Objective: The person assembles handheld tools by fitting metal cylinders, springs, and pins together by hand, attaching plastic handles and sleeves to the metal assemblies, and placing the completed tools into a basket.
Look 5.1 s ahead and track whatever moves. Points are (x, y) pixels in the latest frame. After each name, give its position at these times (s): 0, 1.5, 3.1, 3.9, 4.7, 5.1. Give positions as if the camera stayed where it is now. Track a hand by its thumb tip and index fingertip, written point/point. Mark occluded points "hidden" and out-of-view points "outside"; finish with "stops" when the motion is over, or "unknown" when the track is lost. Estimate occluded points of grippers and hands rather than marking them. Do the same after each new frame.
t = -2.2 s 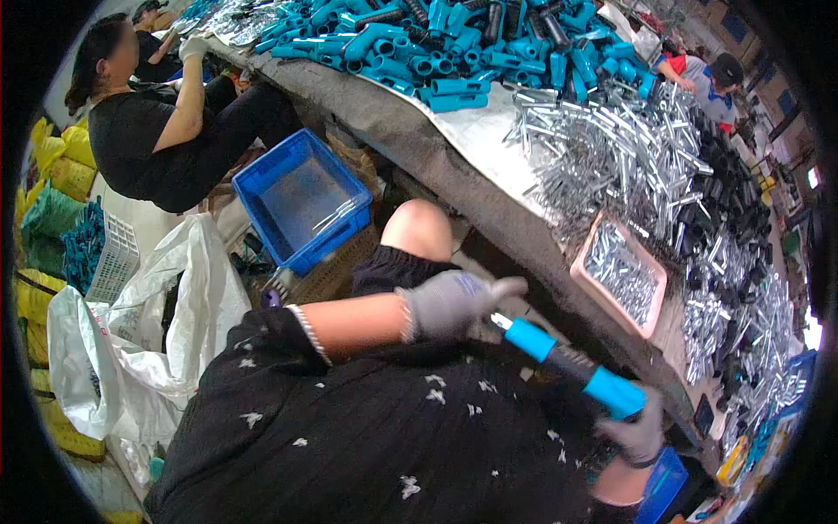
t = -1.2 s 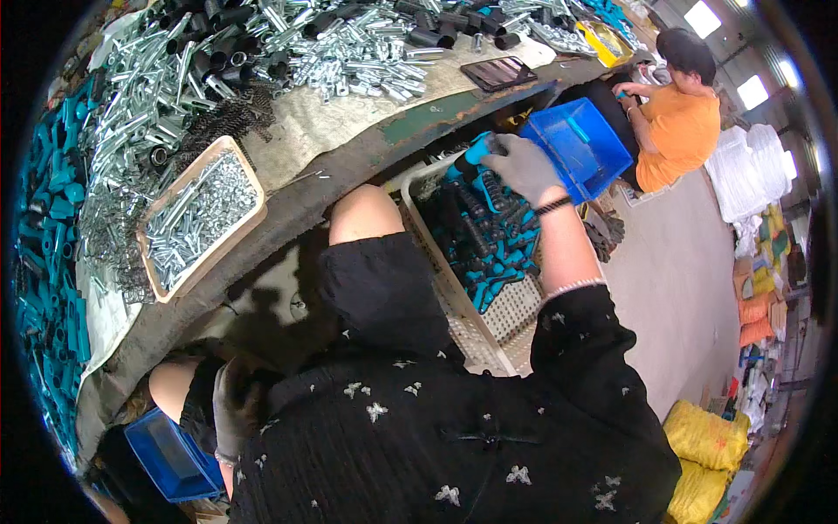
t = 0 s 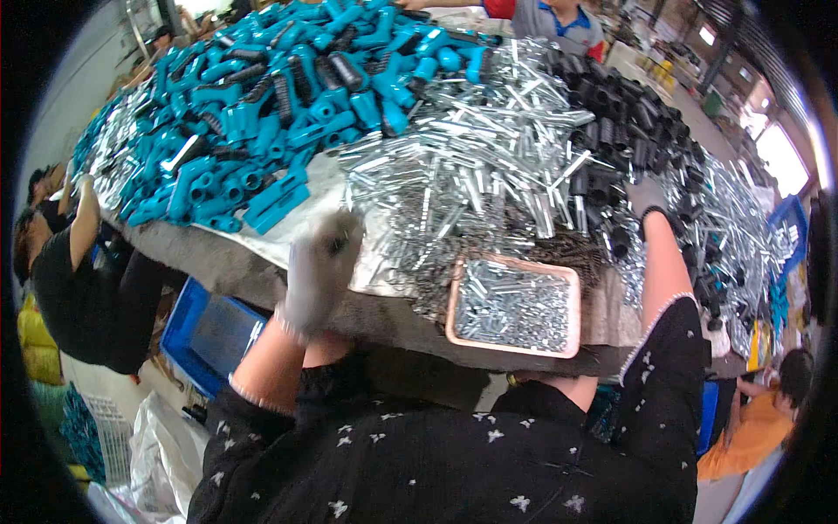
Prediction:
metal barrel tube: (338, 238) (393, 387) (417, 408) (226, 332) (233, 346) (348, 383)
slotted metal cylinder: hidden hidden (451, 412) (226, 323) (238, 334) (358, 373)
long metal firing pin: (246, 347) (246, 347) (246, 347) (246, 347) (249, 340) (381, 397)
left hand: (357, 235)/(356, 226) (402, 399)/(409, 350) (424, 411)/(422, 398) (232, 338)/(236, 333) (245, 358)/(244, 355) (363, 410)/(360, 400)
right hand: (628, 185)/(637, 186) (435, 389)/(441, 388) (473, 424)/(467, 402) (462, 377)/(454, 369) (397, 397)/(391, 379) (378, 410)/(376, 391)

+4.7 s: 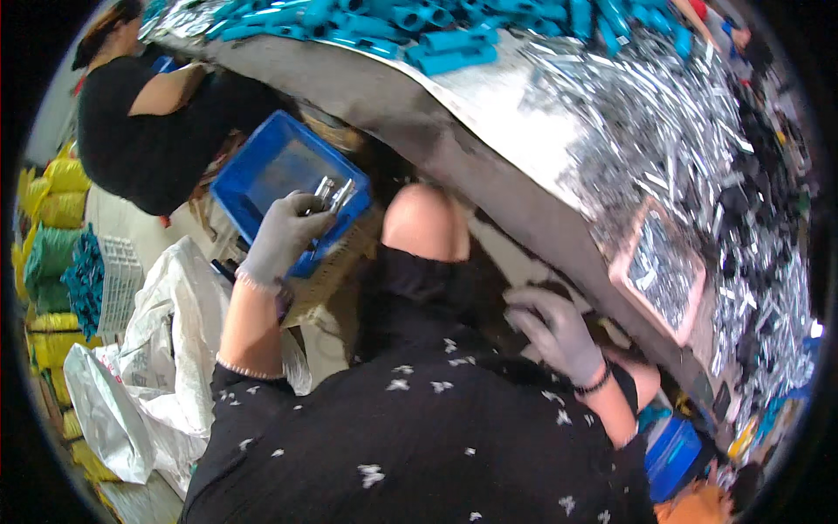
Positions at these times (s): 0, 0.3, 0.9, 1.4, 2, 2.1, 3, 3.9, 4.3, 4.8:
metal barrel tube: (314, 200) (472, 286) (531, 338) (509, 337) (522, 341) (522, 342) (518, 330) (479, 304) (484, 304) (434, 304)
slotted metal cylinder: (326, 187) (489, 277) (554, 340) (537, 338) (547, 343) (546, 343) (542, 329) (505, 298) (510, 297) (477, 284)
long metal firing pin: (340, 198) (492, 309) (607, 366) (594, 352) (559, 346) (561, 345) (557, 324) (518, 289) (525, 290) (500, 273)
teal slotted plastic sleeve: (458, 60) (458, 60) (458, 60) (458, 60) (458, 60) (458, 60) (458, 60) (458, 60) (458, 60) (496, 56)
left hand: (328, 219)/(324, 215) (477, 324)/(476, 310) (535, 346)/(544, 326) (520, 338)/(519, 328) (528, 348)/(530, 332) (528, 349)/(527, 333) (523, 340)/(529, 322) (482, 308)/(489, 293) (488, 308)/(493, 297) (455, 293)/(467, 284)
right hand: (514, 319)/(513, 295) (494, 328)/(494, 304) (617, 371)/(618, 369) (602, 355)/(607, 354) (572, 345)/(571, 349) (579, 341)/(570, 346) (620, 341)/(620, 325) (719, 211)/(719, 209) (556, 74)/(549, 61) (539, 97)/(512, 50)

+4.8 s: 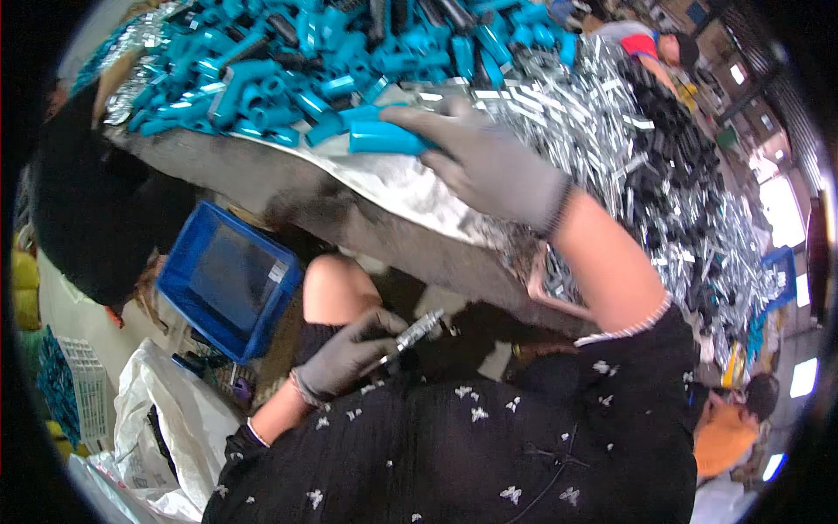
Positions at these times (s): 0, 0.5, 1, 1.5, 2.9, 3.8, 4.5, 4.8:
metal barrel tube: (384, 358) (434, 373) (459, 381) hidden hidden (489, 389) (505, 380) (511, 383)
slotted metal cylinder: (416, 331) (476, 364) (498, 357) (517, 351) hidden hidden hidden hidden
long metal firing pin: (436, 316) (496, 359) hidden hidden hidden hidden hidden hidden
teal slotted plastic sleeve: (390, 136) (537, 356) (510, 372) (514, 357) (485, 367) (542, 347) (552, 327) (556, 332)
small metal pin: hidden hidden hidden (570, 289) (500, 352) hidden hidden hidden
small metal screw: hidden hidden hidden hidden hidden (587, 292) (583, 328) (542, 347)
left hand: (399, 344)/(408, 333) (461, 359)/(460, 363) (497, 357)/(492, 347) (507, 360)/(505, 350) (487, 369)/(489, 356) (525, 364)/(526, 329) (539, 334)/(539, 310) (542, 349)/(542, 314)
right hand: (434, 161)/(405, 122) (549, 353)/(549, 343) (518, 365)/(514, 359) (562, 289)/(566, 284) (494, 368)/(503, 366) (591, 299)/(596, 293) (581, 332)/(585, 326) (546, 350)/(554, 341)

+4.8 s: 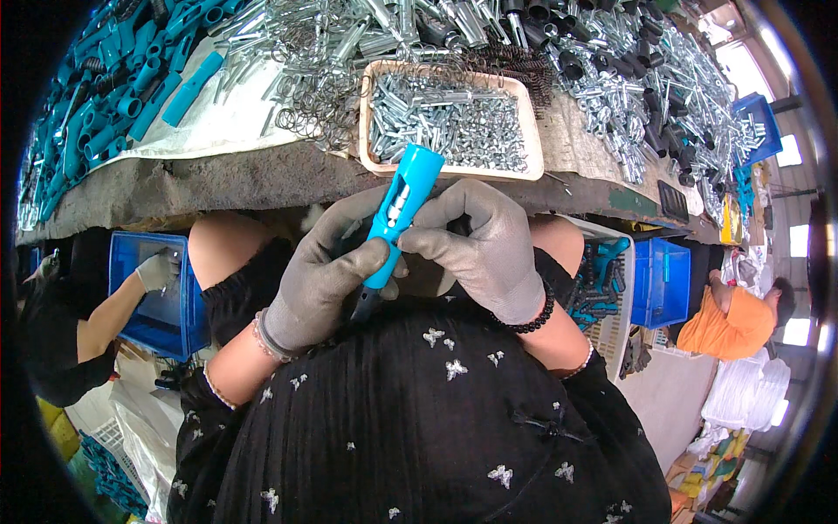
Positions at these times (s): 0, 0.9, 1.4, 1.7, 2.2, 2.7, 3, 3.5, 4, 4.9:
metal barrel tube: (365, 304) (342, 305) (324, 324) (323, 322) (328, 230) (327, 296) hidden hidden hidden hidden
teal slotted plastic sleeve: (401, 215) (355, 224) (338, 217) (337, 219) (283, 125) (315, 202) (370, 220) (389, 213) (385, 286) (361, 257)
small metal screw: (399, 241) (365, 227) hidden hidden hidden hidden hidden hidden hidden hidden
small metal screw: hidden (469, 137) (353, 227) (356, 226) hidden hidden hidden hidden hidden hidden
black plastic grip sleeve: hidden hidden hidden hidden (601, 60) (582, 48) (553, 104) (522, 178) (424, 265) (385, 226)
left hand: (383, 246)/(394, 196) (332, 217)/(373, 218) (287, 217)/(351, 208) (277, 215)/(359, 220) (251, 122)/(315, 118) (281, 206)/(338, 197) (349, 219)/(378, 227) (372, 225)/(393, 248) (366, 281)/(418, 260) (368, 241)/(380, 240)
right hand: (404, 243)/(419, 228) (473, 141)/(478, 133) (363, 237)/(363, 229) (357, 233)/(359, 217) (311, 265)/(323, 253) (578, 58)/(577, 50) (582, 106)/(553, 95) (466, 221)/(484, 129) (440, 281)/(411, 215) (578, 122)/(582, 119)

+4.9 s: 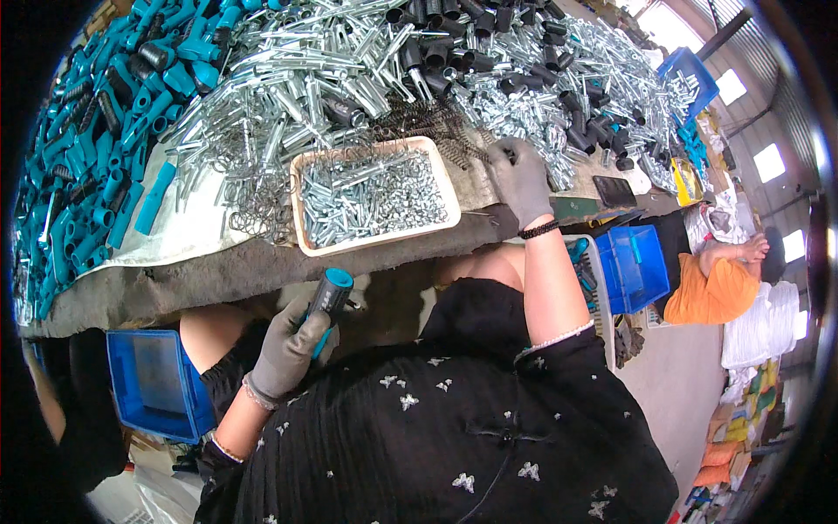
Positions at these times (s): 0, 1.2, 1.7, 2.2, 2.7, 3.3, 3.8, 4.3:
teal slotted plastic sleeve: (322, 325) (295, 344) (196, 371) (188, 346) (237, 350) (319, 379) (314, 355) (321, 362)
black plastic grip sleeve: (329, 297) (295, 340) (174, 373) (160, 348) (221, 343) (340, 385) (339, 351) (351, 356)
dark coil spring: (487, 156) (335, 318) (194, 331) (186, 307) (268, 300) hidden hidden hidden
teal and black pistol-grip handle: hidden hidden (139, 56) (160, 62) (239, 275) (408, 359) (433, 345) (461, 331)
left hand: (322, 311)/(338, 306) (322, 360)/(305, 317) (199, 382)/(203, 362) (183, 355)/(193, 335) (252, 357)/(247, 326) (342, 394)/(344, 371) (356, 367)/(338, 328) (364, 374)/(346, 330)
right hand: (497, 150)/(502, 145) (341, 322)/(317, 312) (167, 104)/(179, 76) (177, 75)/(197, 54) (324, 271)/(321, 197) (458, 336)/(428, 310) (459, 322)/(427, 297) (464, 326)/(444, 288)

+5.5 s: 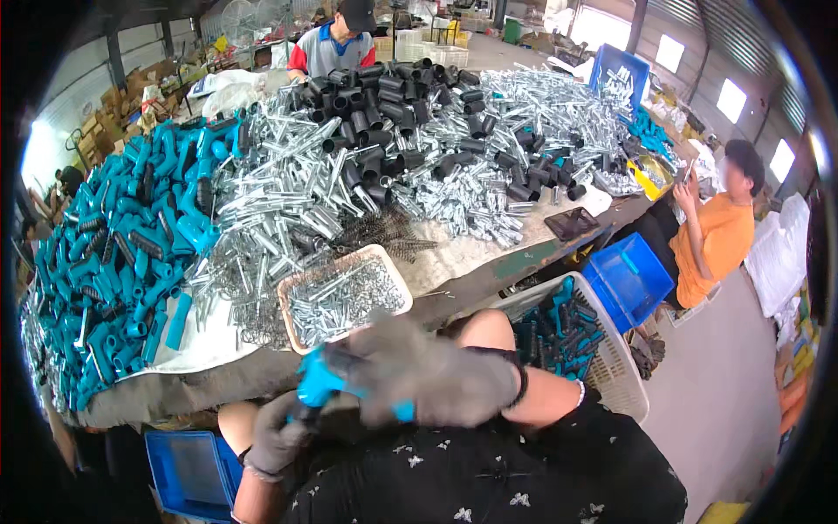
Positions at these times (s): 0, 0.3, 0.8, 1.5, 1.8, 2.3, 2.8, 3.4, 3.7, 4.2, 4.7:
metal barrel tube: hidden hidden hidden (278, 409) (310, 406) (312, 412) (306, 413) (285, 417) (294, 424) (281, 405) (290, 437)
teal slotted plastic sleeve: (338, 423) (342, 422) (306, 425) (257, 427) (274, 425) (275, 432) (269, 431) (245, 430) (251, 434) (240, 417) (241, 438)
black plastic grip sleeve: (304, 411) (361, 413) (335, 396) (238, 446) (243, 437) (240, 445) (236, 444) (209, 437) (207, 437) (198, 425) (191, 436)
teal and black pistol-grip handle: (334, 375) (402, 385) (354, 371) (216, 459) (214, 443) (204, 449) (201, 446) (170, 430) (153, 425) (149, 421) (135, 414)
metal nozzle tip: hidden hidden hidden (470, 171) (335, 389) (344, 392) (340, 394) (317, 407) (329, 420) (304, 401) (328, 435)
left hand: (332, 424)/(329, 396) (352, 427)/(347, 409) (349, 418)/(350, 396) (237, 422)/(265, 401) (257, 420)/(285, 398) (271, 439)/(291, 408) (272, 438)/(293, 412) (280, 419)/(284, 411) (298, 431)/(291, 417) (296, 415)/(287, 407) (294, 426)/(286, 418)
right hand: (398, 308)/(370, 295) (391, 378)/(355, 372) (397, 404)/(362, 393) (461, 184)/(457, 174) (339, 401)/(328, 380) (334, 397)/(336, 393) (336, 405)/(326, 388) (309, 419)/(316, 400) (308, 421)/(325, 425) (305, 413)/(334, 434) (297, 428)/(329, 434)

